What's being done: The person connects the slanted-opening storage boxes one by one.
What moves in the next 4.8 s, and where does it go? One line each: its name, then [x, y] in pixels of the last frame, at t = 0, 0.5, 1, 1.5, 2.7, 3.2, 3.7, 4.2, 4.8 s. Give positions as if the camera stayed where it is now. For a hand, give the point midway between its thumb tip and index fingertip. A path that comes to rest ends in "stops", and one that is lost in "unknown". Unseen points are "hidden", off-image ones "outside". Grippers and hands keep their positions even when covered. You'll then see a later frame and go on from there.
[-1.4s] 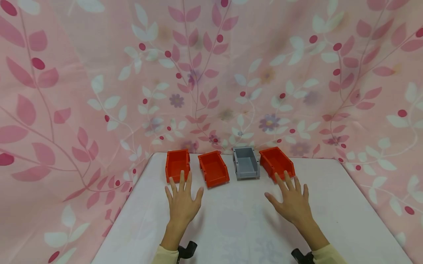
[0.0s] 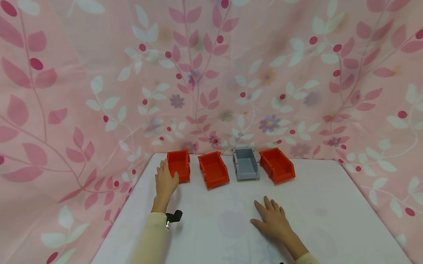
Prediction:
red storage box: [179, 166] [179, 167] [178, 169] [177, 169] [198, 182] [207, 195] [217, 209] [220, 214] [220, 214]
left hand: [169, 166] [165, 168] [167, 173] [166, 175] [184, 187] [195, 198] [205, 213] [206, 215] [208, 204]

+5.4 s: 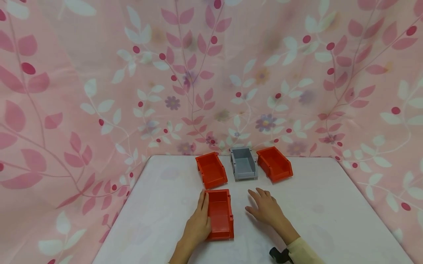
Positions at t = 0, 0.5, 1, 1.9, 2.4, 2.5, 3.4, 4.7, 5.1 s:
red storage box: [211, 170] [211, 170] [211, 170] [211, 170] [213, 173] [214, 171] [228, 166] [250, 192] [250, 200]
right hand: [246, 202] [232, 184] [225, 172] [218, 166] [221, 170] [221, 168] [236, 162] [259, 189] [260, 197]

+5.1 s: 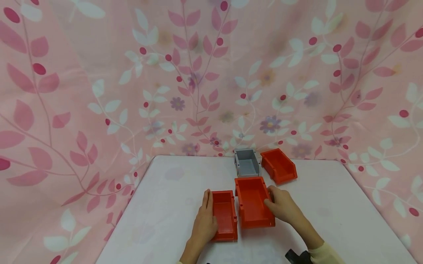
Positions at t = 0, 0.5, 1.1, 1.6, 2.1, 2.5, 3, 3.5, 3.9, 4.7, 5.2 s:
red storage box: [254, 202] [255, 207] [256, 209] [255, 210] [258, 209] [259, 209] [259, 209] [258, 211] [257, 213] [256, 214] [251, 215]
right hand: [264, 199] [264, 203] [266, 207] [254, 187] [226, 188] [225, 189] [225, 191] [225, 193] [225, 194] [224, 195] [243, 173]

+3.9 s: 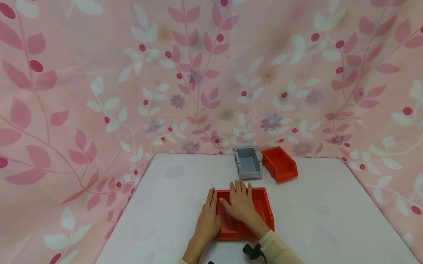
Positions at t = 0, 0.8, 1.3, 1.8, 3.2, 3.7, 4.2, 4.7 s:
red storage box: [226, 216] [226, 217] [226, 215] [226, 214] [224, 214] [224, 214] [223, 214] [218, 212]
red storage box: [258, 211] [257, 213] [252, 214] [252, 214] [252, 214] [252, 214] [251, 213] [245, 211]
gray storage box: [249, 163] [249, 163] [249, 163] [247, 163] [251, 164] [255, 161] [259, 167] [267, 177]
left hand: [216, 204] [215, 204] [213, 203] [215, 202] [213, 202] [214, 202] [213, 201] [207, 199]
right hand: [225, 193] [224, 194] [244, 172] [254, 161] [259, 163] [265, 159] [269, 163] [276, 173]

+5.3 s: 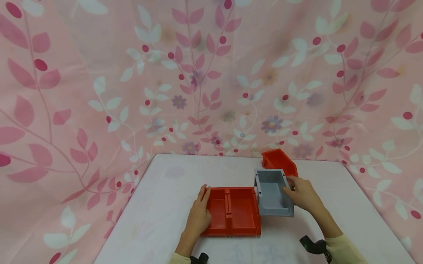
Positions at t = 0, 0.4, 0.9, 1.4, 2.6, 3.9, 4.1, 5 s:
gray storage box: [274, 192] [276, 199] [276, 201] [276, 202] [277, 204] [281, 203] stops
right hand: [284, 189] [285, 192] [285, 195] [286, 195] [252, 182] [249, 186] stops

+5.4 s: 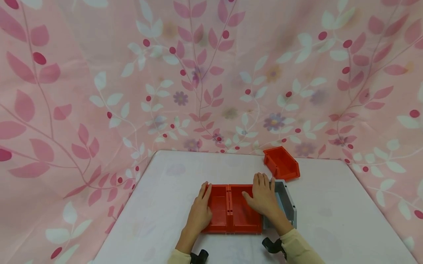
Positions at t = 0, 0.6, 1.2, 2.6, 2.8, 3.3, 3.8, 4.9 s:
gray storage box: [282, 202] [282, 204] [282, 205] [280, 209] [280, 208] [275, 209] stops
red storage box: [282, 164] [282, 164] [282, 164] [282, 164] [282, 164] [279, 163] [280, 166] [291, 168]

